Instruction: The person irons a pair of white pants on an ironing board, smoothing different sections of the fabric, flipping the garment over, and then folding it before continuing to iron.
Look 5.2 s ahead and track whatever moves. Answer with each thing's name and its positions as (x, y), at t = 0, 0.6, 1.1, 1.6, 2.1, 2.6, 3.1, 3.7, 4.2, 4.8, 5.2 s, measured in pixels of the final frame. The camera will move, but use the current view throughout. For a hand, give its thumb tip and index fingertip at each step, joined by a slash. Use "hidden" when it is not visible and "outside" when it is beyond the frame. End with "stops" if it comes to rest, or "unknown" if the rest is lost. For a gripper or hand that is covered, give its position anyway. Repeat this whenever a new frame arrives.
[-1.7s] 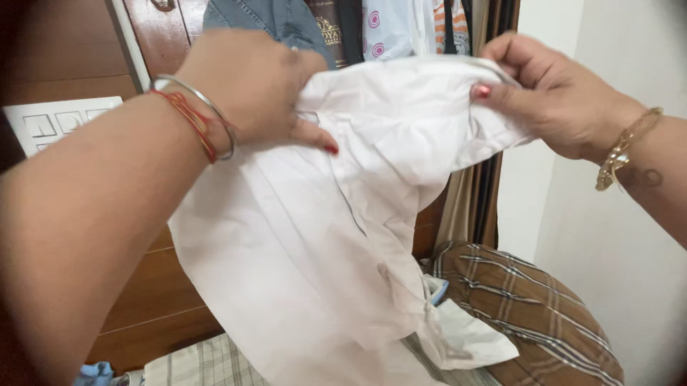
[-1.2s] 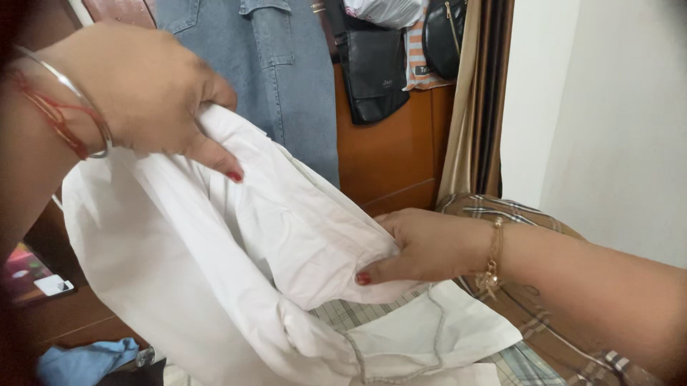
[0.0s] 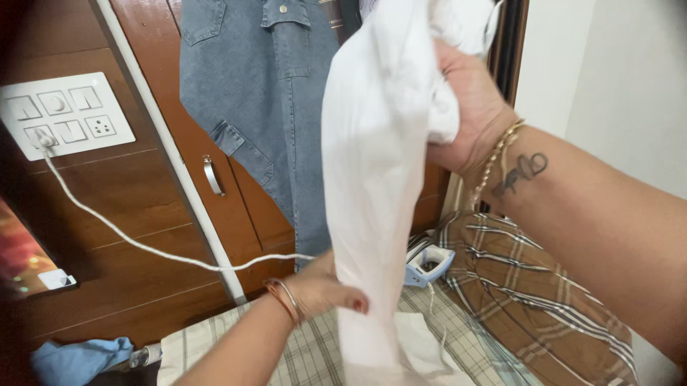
white pants: (376, 177) (410, 170) (394, 181) (388, 243) (394, 261) (410, 267) (402, 260) (395, 172) (388, 197) (397, 155) (398, 210)
left hand: (373, 310)/(365, 237) (380, 167)/(385, 161) (417, 20)/(416, 36) (317, 125)/(308, 120) (322, 156)/(305, 165) (381, 116)/(408, 140) (388, 118)/(398, 119) (379, 6)/(382, 1) unknown
right hand: (411, 33)/(373, 42) outside (406, 95)/(412, 93) (474, 201)/(465, 172) (470, 141)/(479, 135) (397, 143)/(395, 134) (415, 185)/(414, 166) (459, 208)/(472, 183) (398, 279)/(411, 265) (481, 192)/(483, 195) (476, 193)/(480, 192)

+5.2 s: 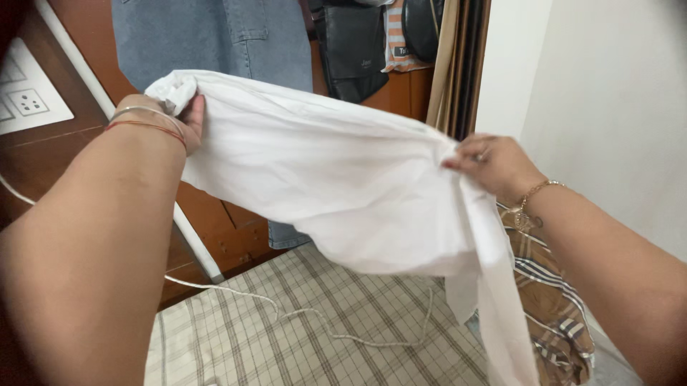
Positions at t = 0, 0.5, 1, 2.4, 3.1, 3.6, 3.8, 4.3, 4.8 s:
white pants: (370, 188) (371, 218) (368, 239) (329, 350) (332, 357) (347, 351) (360, 344) (425, 330) (397, 340)
left hand: (167, 98)/(185, 90) (178, 161)/(198, 152) (165, 155)/(184, 143) (167, 384)/(158, 361) outside/(285, 375) (484, 334)/(449, 281) (472, 307)/(447, 276) (435, 232)/(431, 232) (515, 337)/(517, 323)
right hand: (446, 166)/(450, 166) (459, 191)/(463, 194) (453, 225)/(465, 206) outside/(388, 351) outside/(430, 353) outside (501, 344)/(498, 353) (559, 288)/(550, 281) (535, 263)/(510, 293)

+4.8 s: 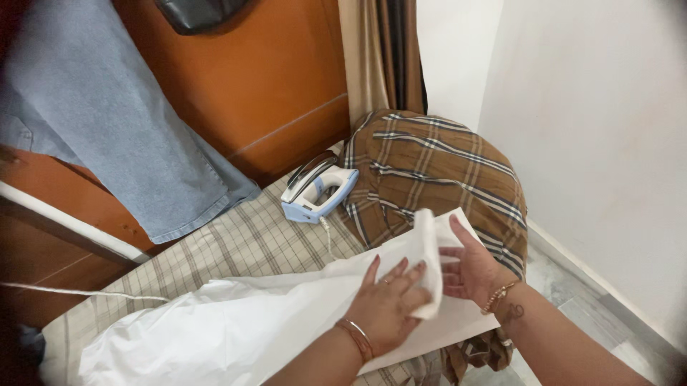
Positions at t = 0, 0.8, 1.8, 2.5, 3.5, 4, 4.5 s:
white pants: (295, 322) (346, 323) (318, 318) (324, 317) (328, 301) stops
left hand: (417, 314)/(421, 298) (381, 280)/(380, 258) (414, 345)/(398, 298) (408, 385)/(404, 334) (255, 369)/(234, 338) (161, 380)/(158, 348) (153, 347)/(134, 326)
right hand: (459, 218)/(434, 249) (479, 232)/(470, 227) (485, 273)/(505, 269) (457, 209)/(463, 209) (364, 289)/(373, 250) (302, 348)/(312, 309) (245, 340)/(239, 319)

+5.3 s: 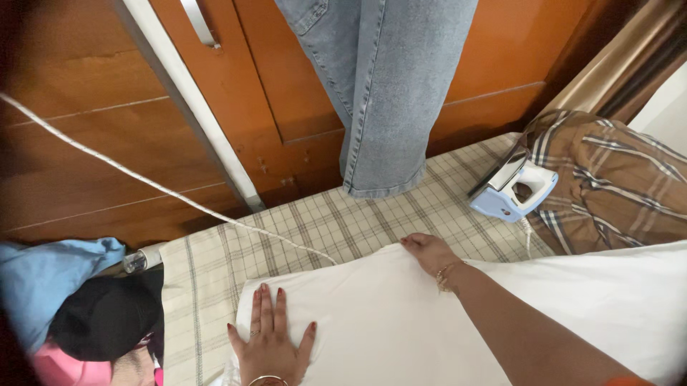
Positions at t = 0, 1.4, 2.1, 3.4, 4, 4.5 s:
white pants: (429, 316) (460, 344) (460, 344) (460, 322) (470, 326) (470, 326)
white iron power cord: (193, 204) (334, 189) (309, 158) (311, 226) stops
left hand: (310, 325)/(278, 292) (315, 185)/(308, 184) (236, 151)/(220, 155) (396, 247)/(394, 240) (389, 274)/(364, 244) (399, 357)/(375, 304)
right hand: (405, 240)/(405, 243) (512, 272)/(511, 269) (518, 221)/(514, 225) (481, 283)/(490, 260) (516, 287)/(541, 260) (579, 344)/(599, 317)

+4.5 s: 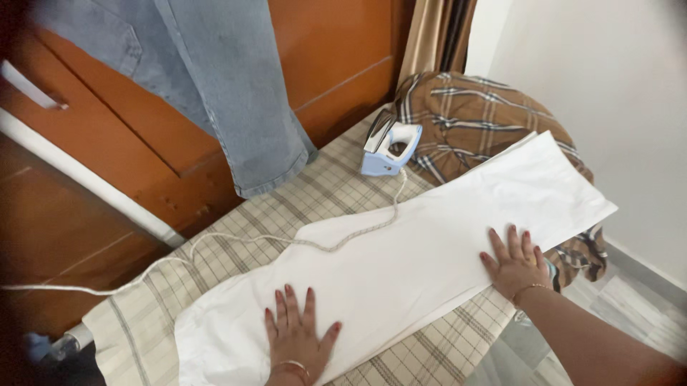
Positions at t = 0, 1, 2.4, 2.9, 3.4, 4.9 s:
white pants: (386, 268) (417, 262) (432, 253) (440, 260) (402, 257) (402, 257)
left hand: (337, 319)/(306, 285) (380, 344)/(373, 344) (440, 292)/(419, 268) (425, 217)/(417, 215) (484, 219)/(457, 193) (321, 320)/(277, 281)
right hand: (480, 254)/(489, 228) (552, 263)/(546, 261) (534, 162)/(546, 144) (541, 152)/(547, 151) (530, 172)/(535, 143) (379, 319)/(370, 278)

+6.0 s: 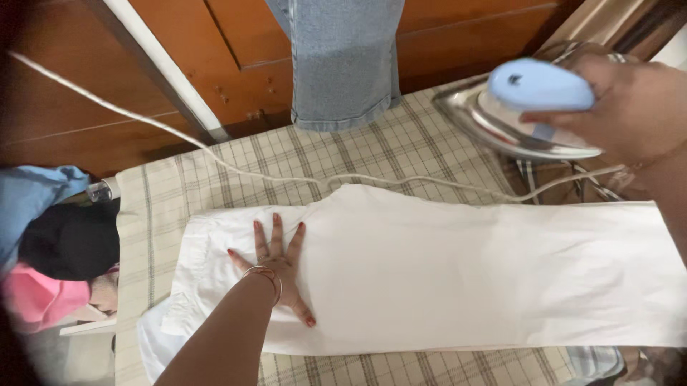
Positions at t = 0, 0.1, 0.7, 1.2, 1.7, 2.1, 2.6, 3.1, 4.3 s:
blue and white iron: (531, 116) (505, 166) (357, 289) (344, 277) (310, 253) (314, 312) (276, 287) (253, 286) (216, 364)
left hand: (312, 331)/(301, 226) (312, 332)/(300, 225) (261, 349)/(245, 237) (254, 341)/(242, 228) (258, 335)/(241, 226) (255, 334)/(239, 225) (255, 285)/(240, 217) (204, 239)/(221, 210) (179, 242)/(199, 214)
right hand: (528, 114)/(556, 74) (501, 181)/(517, 130) (339, 276)/(387, 264) (318, 261)/(364, 252) (281, 235)/(319, 234) (293, 292)/(330, 293) (255, 258)/(289, 268) (232, 255)/(267, 267) (204, 347)/(247, 345)

